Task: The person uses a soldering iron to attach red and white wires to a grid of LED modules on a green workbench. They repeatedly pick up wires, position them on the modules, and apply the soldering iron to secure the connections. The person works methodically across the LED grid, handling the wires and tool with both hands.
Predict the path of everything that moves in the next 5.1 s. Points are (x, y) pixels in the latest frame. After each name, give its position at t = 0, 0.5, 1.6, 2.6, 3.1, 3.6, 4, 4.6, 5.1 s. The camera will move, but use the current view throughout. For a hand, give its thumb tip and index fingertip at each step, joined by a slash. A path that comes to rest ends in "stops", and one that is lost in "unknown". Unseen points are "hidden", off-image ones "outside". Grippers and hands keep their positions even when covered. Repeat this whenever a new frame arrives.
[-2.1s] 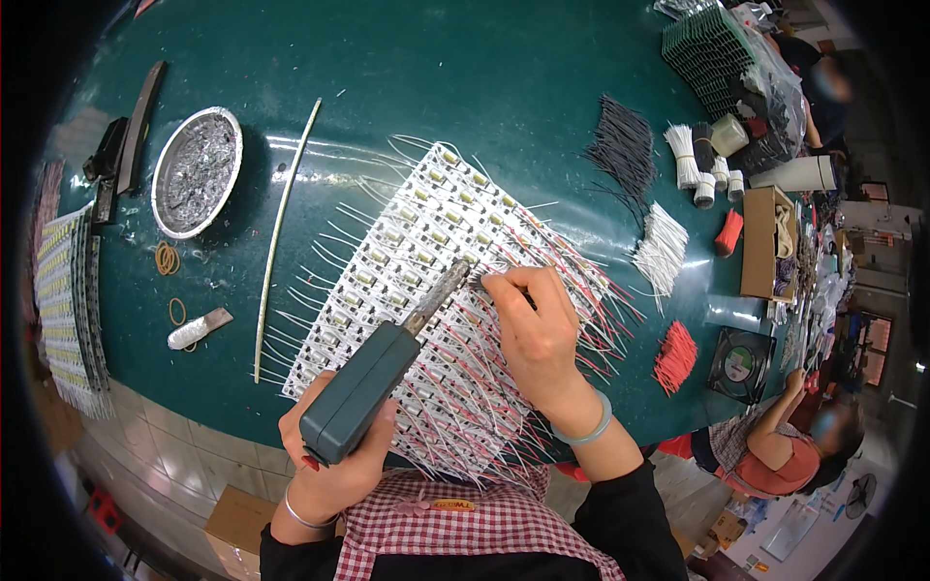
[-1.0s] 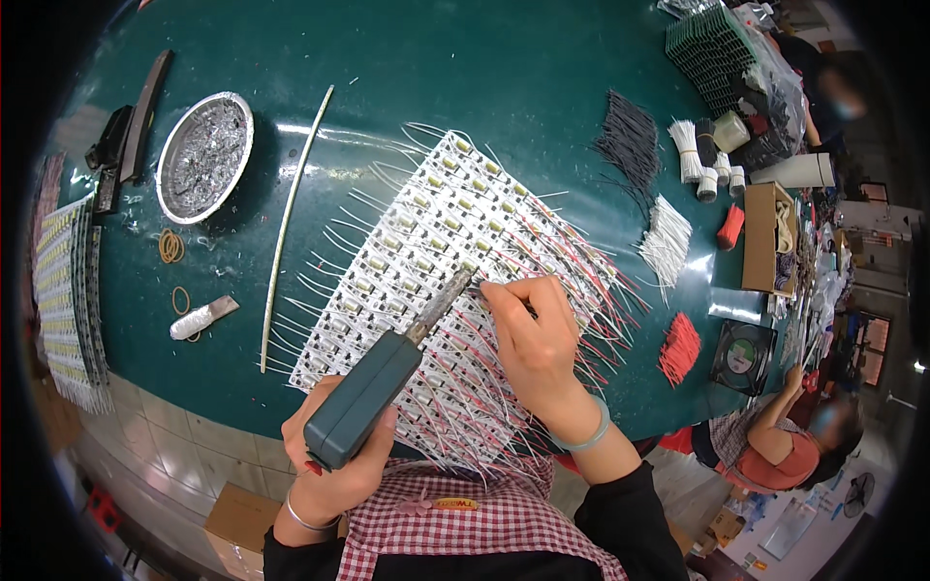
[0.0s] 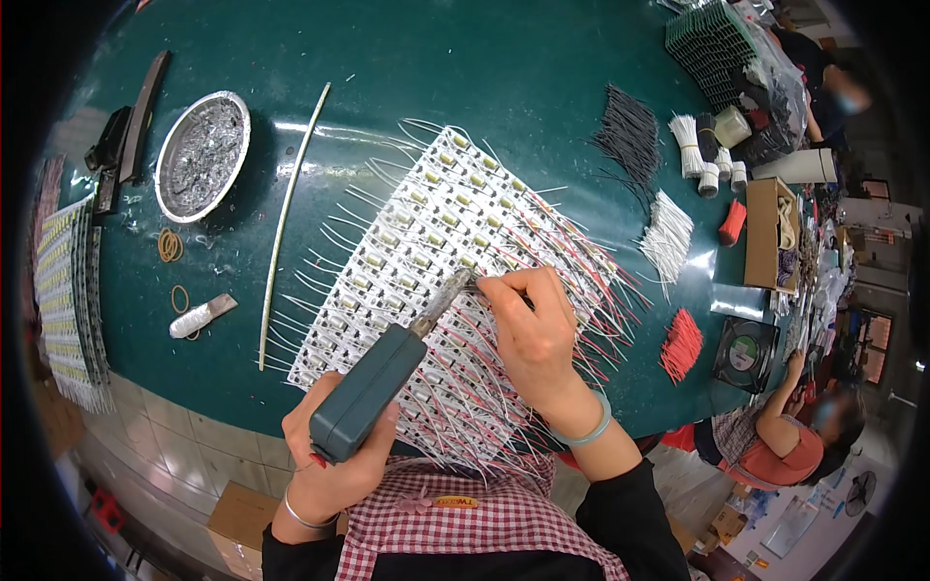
dark green soldering gun: (379, 378) (367, 383) (370, 398) (345, 411) (350, 415) (358, 416) (358, 417) (346, 423) (345, 432)
left hand: (388, 409)/(375, 396) (382, 411)/(370, 387) (379, 423)/(364, 413) (364, 435)/(348, 409) (362, 441)/(350, 419) (368, 441)/(356, 428) (369, 440)/(358, 432) (362, 448)/(346, 426) (358, 456)/(343, 436)
right hand: (498, 306)/(489, 280) (506, 310)/(500, 285) (489, 324)/(477, 301) (506, 339)/(497, 317) (481, 341)/(470, 321) (478, 332)/(465, 321) (476, 341)/(467, 321) (480, 341)/(471, 321) (468, 360)/(454, 339)

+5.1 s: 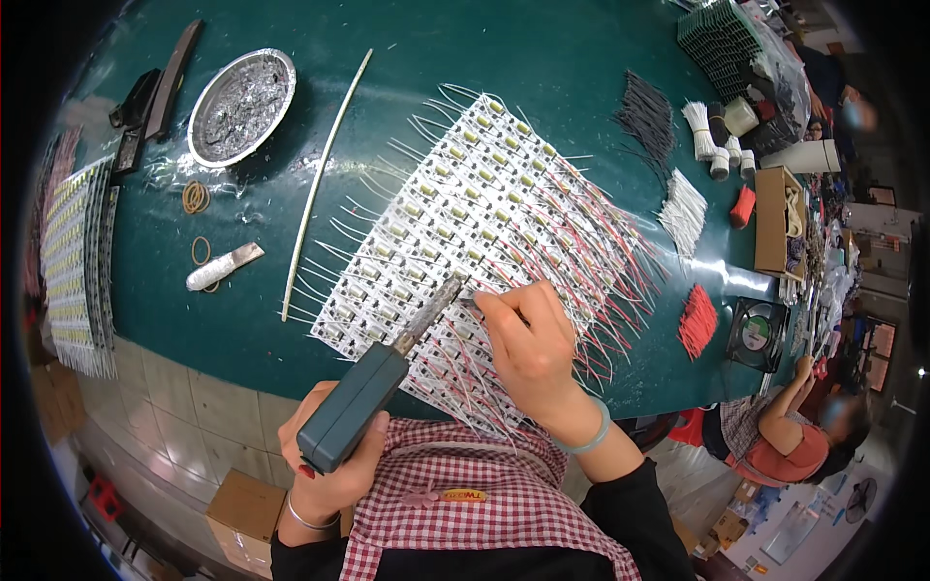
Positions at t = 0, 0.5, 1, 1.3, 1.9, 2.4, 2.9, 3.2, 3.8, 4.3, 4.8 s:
dark green soldering gun: (366, 392) (375, 393) (362, 398) (372, 393) (366, 390) (365, 390) (372, 390) (373, 390) (121, 302) (284, 383) (342, 405)
left hand: (378, 419)/(364, 396) (383, 413)/(372, 404) (376, 421)/(362, 401) (381, 416)/(369, 401) (378, 415)/(366, 401) (377, 419)/(366, 398) (381, 413)/(369, 401) (381, 412)/(369, 400) (164, 328)/(136, 307) (324, 429)/(287, 378) (361, 433)/(348, 411)
right hand: (496, 319)/(484, 295) (495, 317)/(486, 295) (496, 318)/(486, 295) (495, 317)/(484, 294) (492, 320)/(483, 292) (495, 325)/(483, 296) (492, 322)/(481, 294) (492, 321)/(481, 293) (494, 322)/(481, 293) (554, 376)/(540, 351) (477, 333)/(469, 311)

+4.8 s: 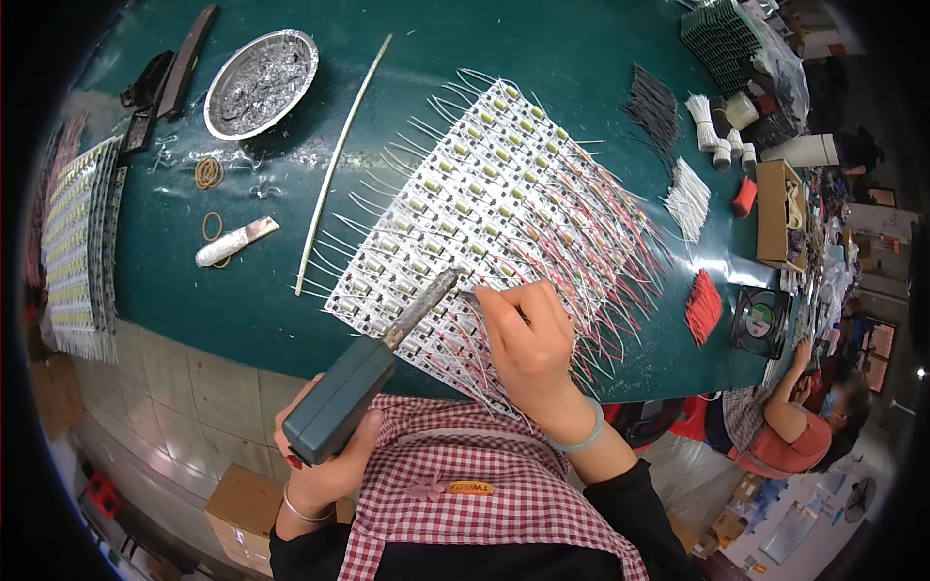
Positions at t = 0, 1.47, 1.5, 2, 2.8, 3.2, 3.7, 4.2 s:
dark green soldering gun: (353, 385) (372, 389) (372, 389) (375, 391) (368, 386) (99, 423) (266, 364) (377, 381)
left hand: (372, 414)/(360, 391) (382, 414)/(370, 395) (382, 414)/(370, 395) (383, 411)/(372, 397) (378, 410)/(367, 397) (165, 376)/(139, 350) (300, 388)/(265, 355) (385, 411)/(373, 390)

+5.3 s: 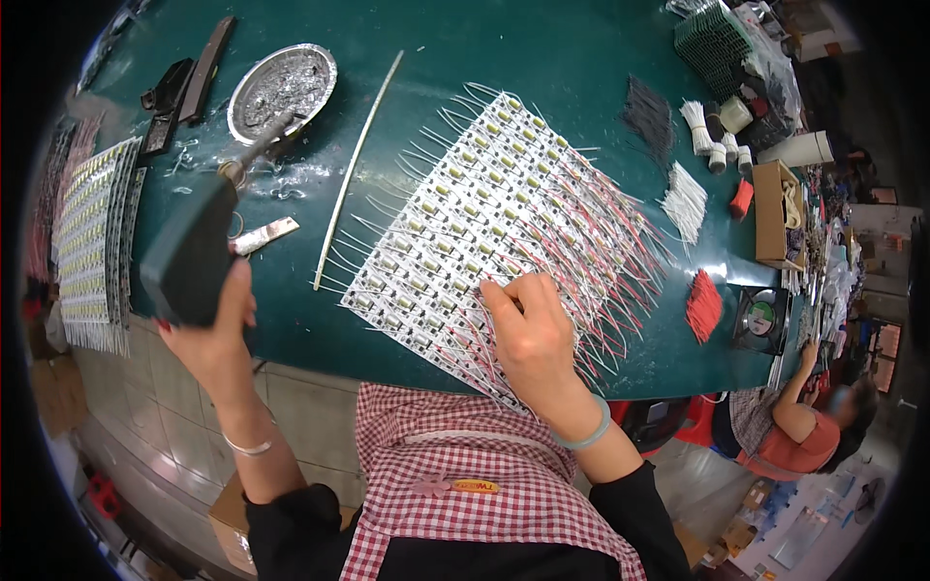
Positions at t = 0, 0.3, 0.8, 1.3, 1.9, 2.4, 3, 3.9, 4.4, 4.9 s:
dark green soldering gun: (201, 240) (248, 322) (333, 374) (370, 393) (381, 394) (367, 400) (382, 392) (349, 401) (352, 412) (365, 413)
left hand: (237, 262)/(220, 247) (289, 348)/(258, 312) (358, 407)/(337, 378) (383, 419)/(370, 397) (386, 420)/(377, 403) (381, 425)/(370, 407) (387, 418)/(378, 401) (371, 423)/(359, 405) (369, 434)/(355, 409) (375, 434)/(366, 418)
right hand: (501, 310)/(492, 283) (545, 318)/(538, 295) (489, 315)/(477, 298) (486, 320)/(476, 303) (486, 322)/(477, 302) (486, 321)/(477, 303) (487, 324)/(478, 303) (507, 335)/(496, 313) (475, 339)/(468, 325) (473, 337)/(465, 323)

